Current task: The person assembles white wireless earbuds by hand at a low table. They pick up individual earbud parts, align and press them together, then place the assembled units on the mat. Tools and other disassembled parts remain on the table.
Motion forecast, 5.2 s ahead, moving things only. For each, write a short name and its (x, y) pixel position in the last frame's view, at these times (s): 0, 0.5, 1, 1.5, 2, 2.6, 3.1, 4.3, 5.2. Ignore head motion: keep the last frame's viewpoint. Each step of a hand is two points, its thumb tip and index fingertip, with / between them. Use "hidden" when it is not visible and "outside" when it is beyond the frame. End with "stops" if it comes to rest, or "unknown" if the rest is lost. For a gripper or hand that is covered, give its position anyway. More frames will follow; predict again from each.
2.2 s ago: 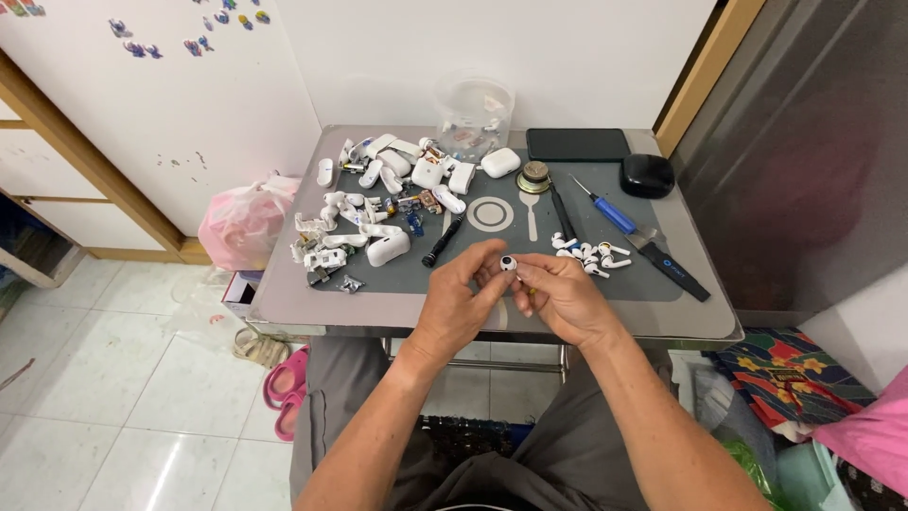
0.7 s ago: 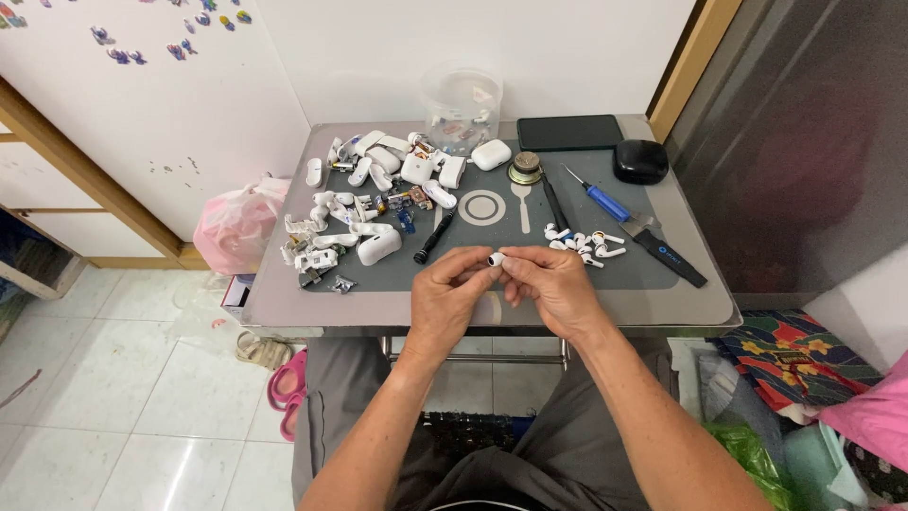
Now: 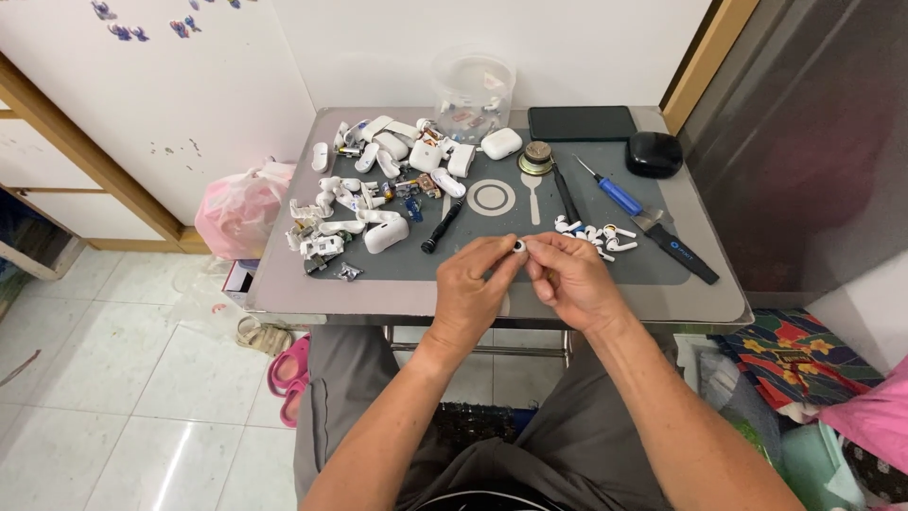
left hand: (524, 253)/(517, 235) (513, 257)/(511, 233) (510, 244)/(513, 238) (508, 244)/(511, 236) (502, 237)/(509, 232) (502, 238)/(509, 240) (507, 246)/(515, 242) (504, 240)/(510, 243) (510, 251)/(509, 234)
right hand: (532, 242)/(521, 242) (524, 238)/(516, 240) (520, 246)/(512, 238) (518, 242)/(511, 246) (514, 242)/(507, 246) (520, 236)/(510, 250) (520, 235)/(514, 248) (518, 249)/(521, 241) (515, 251)/(516, 240)

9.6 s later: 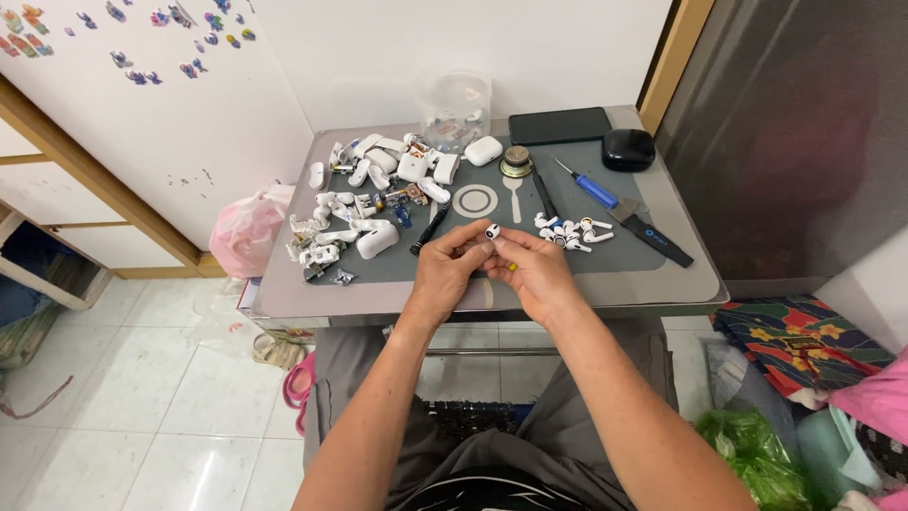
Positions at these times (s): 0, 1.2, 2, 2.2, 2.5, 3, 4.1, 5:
white wireless earbud: (492, 233) (479, 231) (478, 236) (487, 236) (496, 244) (529, 201) (561, 163) (561, 163)
left hand: (489, 246)/(484, 220) (483, 240)/(473, 219) (482, 248)/(472, 223) (493, 246)/(476, 215) (502, 244)/(503, 242) (524, 199)/(531, 199) (541, 233)/(553, 224) (470, 255)/(478, 264)
right hand: (495, 241)/(491, 233) outside (526, 292)/(505, 279) (529, 287)/(508, 274) (525, 292)/(504, 290) (540, 294)/(520, 292) (546, 279)/(544, 301) (484, 258)/(478, 252)

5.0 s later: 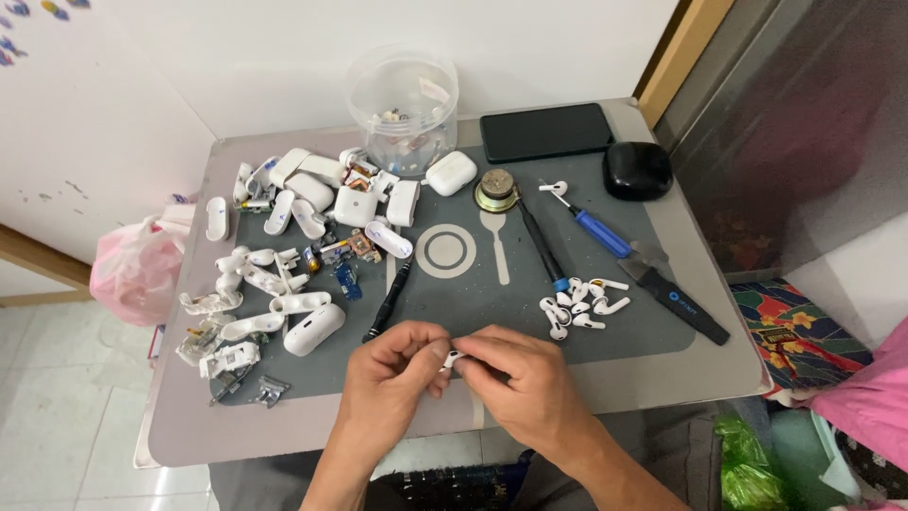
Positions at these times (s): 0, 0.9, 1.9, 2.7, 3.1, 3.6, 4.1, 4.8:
left hand: (442, 345)/(454, 356) (455, 365)/(450, 341) (451, 363)/(456, 334) (448, 361)/(456, 334) (446, 360)/(456, 333) (451, 359)/(458, 343) (437, 343)/(453, 330) (447, 360)/(451, 334)
right hand: (462, 354)/(454, 346) (467, 360)/(466, 347) (462, 359)/(462, 363) (460, 359)/(461, 366) (461, 360)/(463, 369) (465, 359)/(465, 370) (463, 360)/(464, 370) (474, 359)/(463, 360)

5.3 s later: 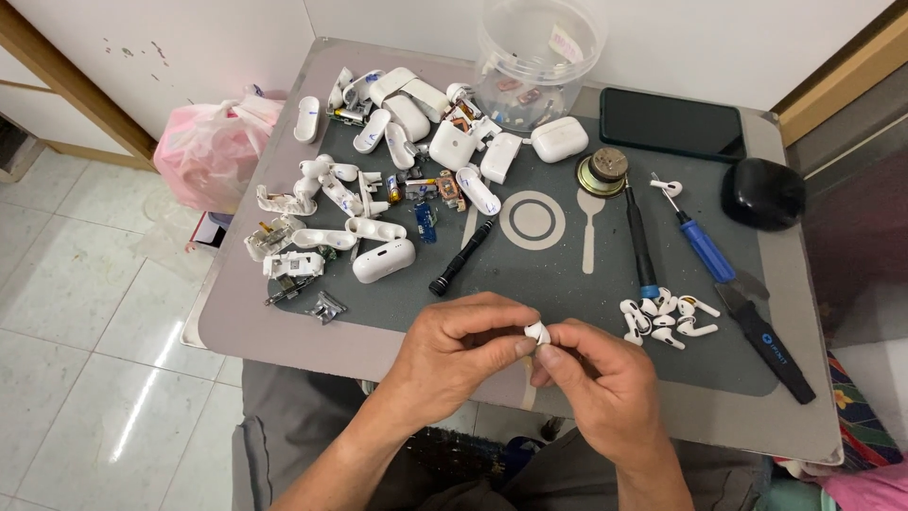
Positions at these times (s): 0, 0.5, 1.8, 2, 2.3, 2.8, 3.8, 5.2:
left hand: (530, 342)/(540, 320) (535, 348)/(545, 325) (528, 335)/(539, 326) (527, 341)/(540, 322) (527, 346)/(540, 327) (529, 347)/(540, 326) (534, 315)/(542, 326) (542, 341)/(552, 324)
right hand: (545, 348)/(531, 351) (543, 352)/(530, 356) (540, 353)/(533, 359) (541, 351)/(535, 362) (540, 355)/(532, 363) (542, 352)/(537, 365) (537, 348)/(542, 341) (524, 354)/(529, 387)

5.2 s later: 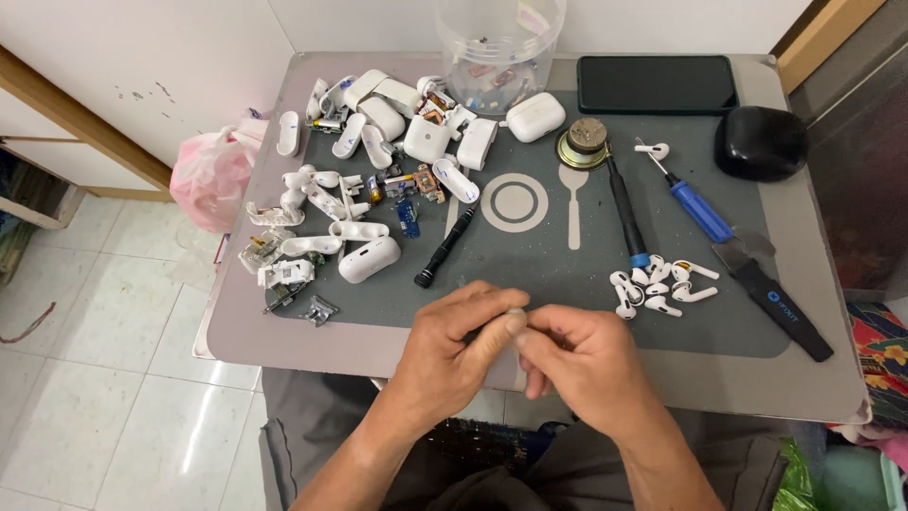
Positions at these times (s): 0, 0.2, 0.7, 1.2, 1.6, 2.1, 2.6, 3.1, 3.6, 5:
left hand: (521, 319)/(532, 301) (512, 319)/(528, 322) (502, 302)/(522, 292) (505, 307)/(514, 296) (511, 328)/(519, 298) (512, 328)/(522, 302) (511, 332)/(519, 300) (512, 332)/(519, 305) (510, 317)/(524, 303) (514, 317)/(527, 307)

